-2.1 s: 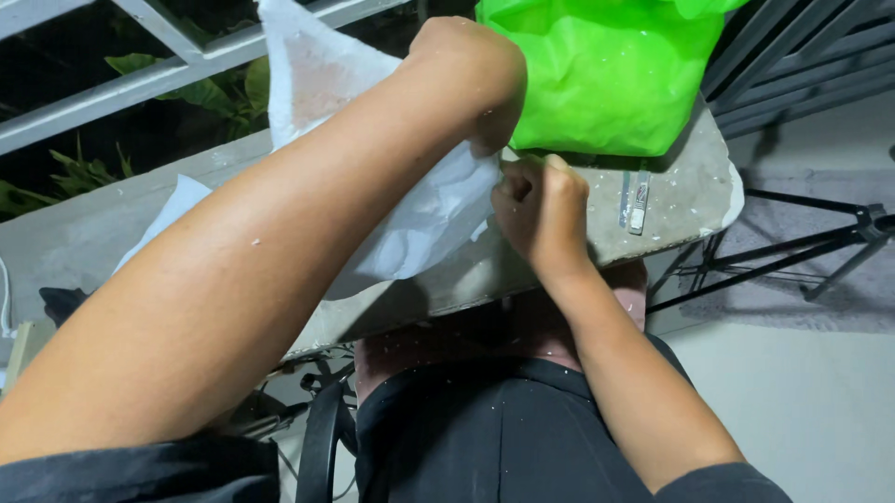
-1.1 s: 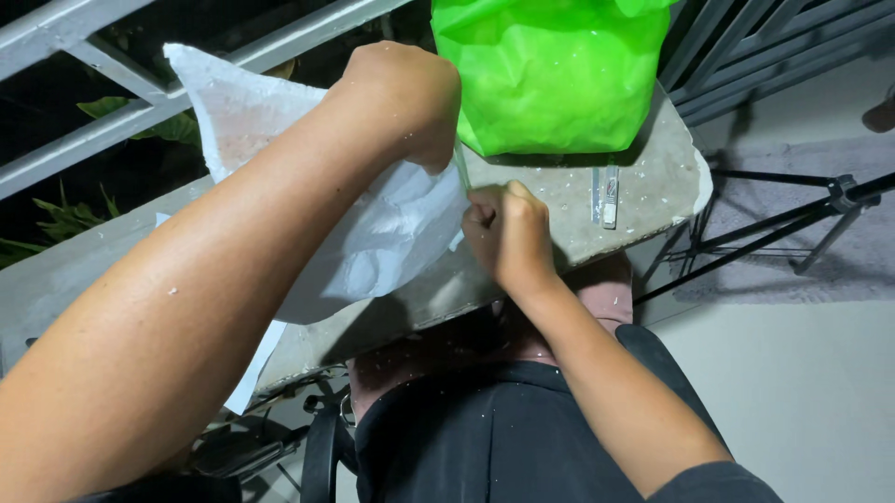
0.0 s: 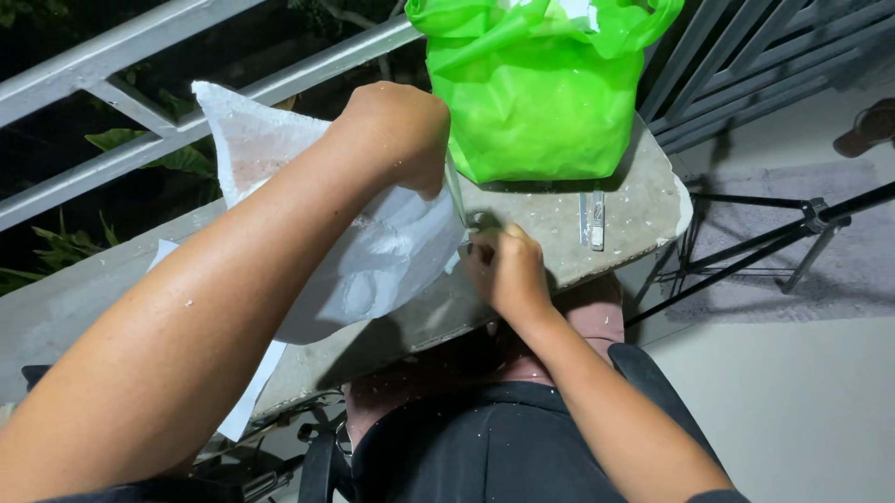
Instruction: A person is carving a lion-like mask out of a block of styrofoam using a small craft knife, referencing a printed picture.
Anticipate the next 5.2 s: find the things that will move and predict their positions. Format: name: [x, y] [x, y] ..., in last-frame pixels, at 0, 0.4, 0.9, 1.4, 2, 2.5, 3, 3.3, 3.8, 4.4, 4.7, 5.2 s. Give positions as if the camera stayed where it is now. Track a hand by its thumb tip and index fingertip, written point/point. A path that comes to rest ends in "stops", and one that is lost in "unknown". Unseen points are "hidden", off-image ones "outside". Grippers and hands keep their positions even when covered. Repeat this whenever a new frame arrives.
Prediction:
white styrofoam lion mask: [350, 231] [351, 234] [296, 244] [294, 193] [301, 213] [283, 207] [227, 220] [168, 245] [159, 246] [304, 226] [273, 224] [123, 300]
long styrofoam strip: [454, 189] [474, 162] [523, 207] [523, 207] [495, 217] [491, 208] [422, 255] [424, 267] [417, 206] outside outside hidden
flat styrofoam scrap: [452, 261] [452, 261] [452, 261] [452, 261] [452, 261] [452, 261] [426, 267] [430, 277] [420, 213] outside [537, 0] hidden
left hand: [427, 192]/[418, 153] [423, 196]/[414, 156] [320, 184]/[309, 135] [189, 212]/[189, 188] [227, 244]/[225, 228] [241, 258]/[221, 233] [187, 294]/[164, 268] [134, 320]/[111, 297] [129, 332]/[108, 301] [119, 237]/[131, 205] [147, 262]/[153, 236] [75, 388]/[62, 362]
right hand: [482, 254]/[472, 248] [480, 248]/[483, 260] [497, 249]/[485, 241] [489, 249]/[483, 242] [509, 215]/[503, 206] [505, 213]/[496, 201] [439, 271]/[421, 241] [439, 267]/[429, 257] [416, 218]/[408, 204] outside [547, 16]/outside [337, 244]/[322, 236]

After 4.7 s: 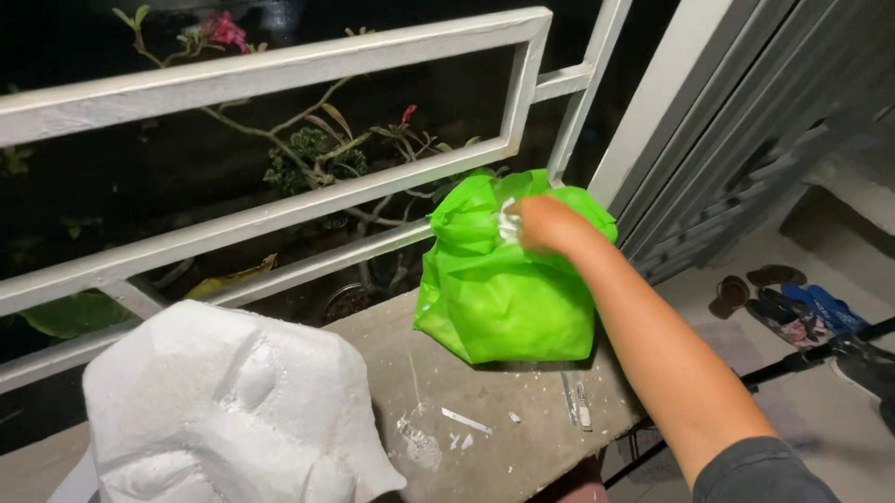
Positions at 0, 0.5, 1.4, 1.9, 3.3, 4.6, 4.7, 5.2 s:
white styrofoam lion mask: [235, 412] outside outside [207, 500] [291, 487] [297, 494] [284, 486] [334, 456]
thin craft knife blade: [466, 421] [466, 421] [466, 421] [466, 421] hidden [464, 410] [474, 408] [501, 414]
jagged styrofoam scrap: [352, 462] [352, 462] [303, 470] [457, 271] hidden hidden hidden hidden
left hand: [62, 481]/[77, 441] outside outside outside outside outside outside outside/[282, 501]
right hand: [524, 241]/[508, 223] [348, 451]/[331, 443] [320, 488]/[307, 471] [473, 286]/[462, 275] [473, 442]/[470, 440] [486, 437]/[466, 403] [487, 429]/[471, 396] [506, 438]/[496, 412]

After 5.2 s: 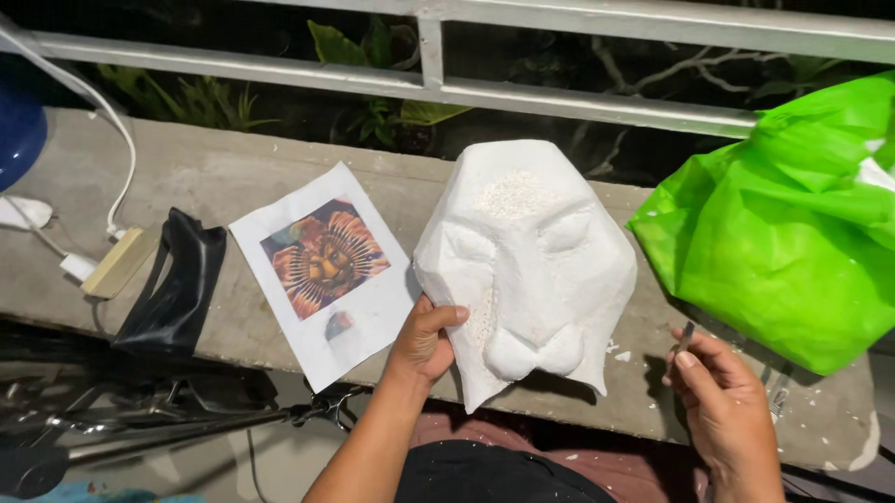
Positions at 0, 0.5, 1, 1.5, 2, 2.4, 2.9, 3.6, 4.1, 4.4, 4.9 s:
white styrofoam lion mask: [524, 268] [527, 266] [525, 267] [511, 292] [539, 290] [535, 277] [499, 234] [436, 193] [468, 163] [464, 165] [461, 169]
thin craft knife blade: [685, 337] [667, 301] [632, 295] [618, 324] [630, 344] [633, 322] [604, 251] [589, 214] [609, 260] [619, 252] [620, 254]
left hand: [466, 314]/[466, 274] [465, 312]/[467, 274] [434, 295]/[457, 266] [375, 244]/[425, 242] [431, 240]/[456, 226] [426, 252]/[448, 240] [445, 326]/[454, 289] [412, 309]/[409, 265] [432, 283]/[432, 247] stops
right hand: [680, 359]/[684, 332] [660, 321]/[666, 311] [636, 309]/[632, 303] [621, 329]/[621, 325] [636, 345]/[630, 337] [641, 324]/[632, 316] [614, 251]/[603, 243] [603, 222]/[594, 215] [621, 259]/[619, 250] [617, 274]/[620, 267] [617, 276]/[619, 269]

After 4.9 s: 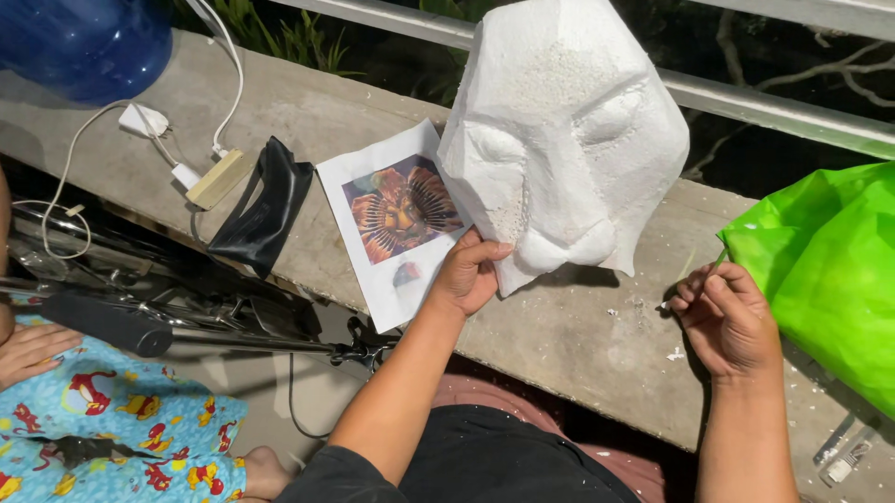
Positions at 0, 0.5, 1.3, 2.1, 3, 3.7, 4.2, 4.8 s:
white styrofoam lion mask: [562, 142] [564, 143] [570, 143] [568, 144] [567, 144] [582, 145] [629, 240] [634, 243]
thin craft knife blade: [719, 261] [713, 262] [710, 264] [705, 266] [704, 267] [730, 255] [792, 278] [762, 283]
left hand: [508, 250]/[513, 215] [508, 252]/[514, 214] [512, 253]/[518, 216] [511, 253]/[517, 216] [514, 251]/[519, 214] [524, 257]/[529, 218] [565, 320]/[569, 280] [567, 326]/[569, 272]
right hand: [708, 284]/[712, 277] [705, 284]/[708, 277] [703, 284]/[706, 275] [700, 285]/[702, 278] [699, 286]/[702, 278] [733, 276]/[747, 260] [767, 306]/[785, 286] [741, 309]/[756, 297]

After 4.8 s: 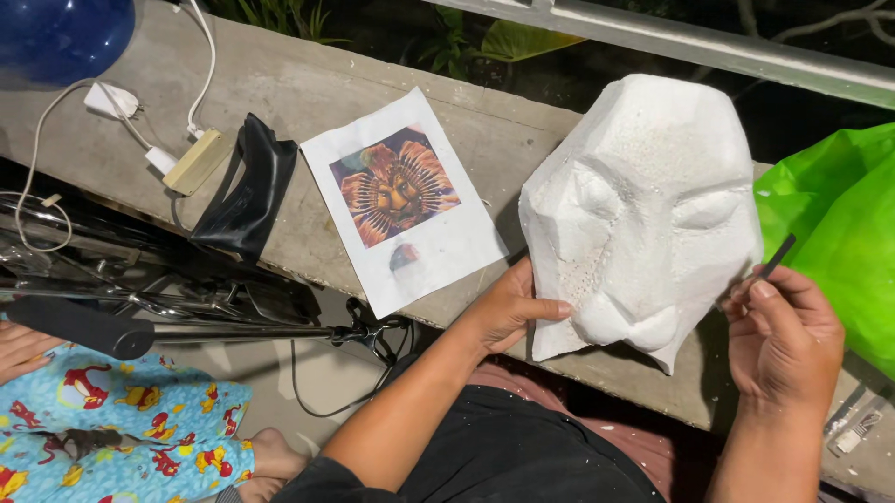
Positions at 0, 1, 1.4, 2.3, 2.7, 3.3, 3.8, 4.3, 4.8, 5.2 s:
white styrofoam lion mask: [640, 221] [659, 207] [657, 209] [643, 219] [638, 215] [626, 251] [636, 211] [649, 202] [654, 198] [658, 194]
thin craft knife blade: [776, 258] [777, 288] [776, 288] [773, 286] [741, 250] [694, 197] [678, 127] [676, 84] [696, 86] [697, 102]
left hand: [569, 312]/[571, 253] [564, 305]/[574, 250] [559, 297]/[574, 251] [566, 278]/[580, 250] [573, 276]/[582, 246] [591, 294]/[598, 261] [599, 277]/[606, 243] [617, 281]/[620, 268] [623, 281]/[627, 264] [628, 280]/[633, 262]
right hand: [754, 287]/[769, 274] [768, 303]/[765, 291] [765, 302]/[761, 291] [758, 303]/[760, 291] [865, 279]/[866, 278] [693, 212]/[697, 205] [697, 162]/[695, 143] [717, 110]/[704, 107] [735, 116]/[724, 119] [731, 132]/[722, 136]

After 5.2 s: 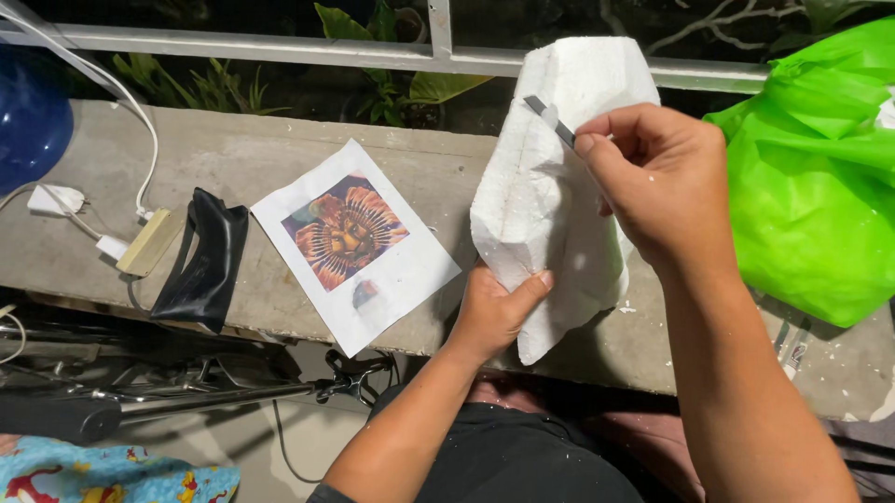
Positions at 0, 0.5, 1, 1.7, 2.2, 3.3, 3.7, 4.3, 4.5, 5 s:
white styrofoam lion mask: [557, 198] [565, 206] [573, 200] [580, 191] [585, 190] [595, 189] [603, 182] [598, 192] [595, 188] [597, 180]
thin craft knife blade: [551, 122] [552, 123] [564, 141] [556, 154] [556, 164] [560, 204] [572, 202] [566, 199] [565, 199] [570, 209]
left hand: [549, 276]/[552, 260] [558, 279]/[564, 270] [564, 273]/[570, 268] [577, 270]/[581, 260] [580, 269]/[585, 260] [583, 267]/[578, 278] [588, 264]/[585, 267] [580, 275]/[551, 224] [580, 274]/[555, 229] [580, 267]/[560, 240]
right hand: [583, 140]/[577, 144] [583, 147]/[575, 151] [590, 162]/[591, 170] [582, 181]/[582, 186] [583, 192]/[581, 200] [580, 219]/[577, 225] [588, 215]/[581, 209] [582, 207]/[576, 205] [580, 207]/[574, 208] [586, 215]/[578, 215]

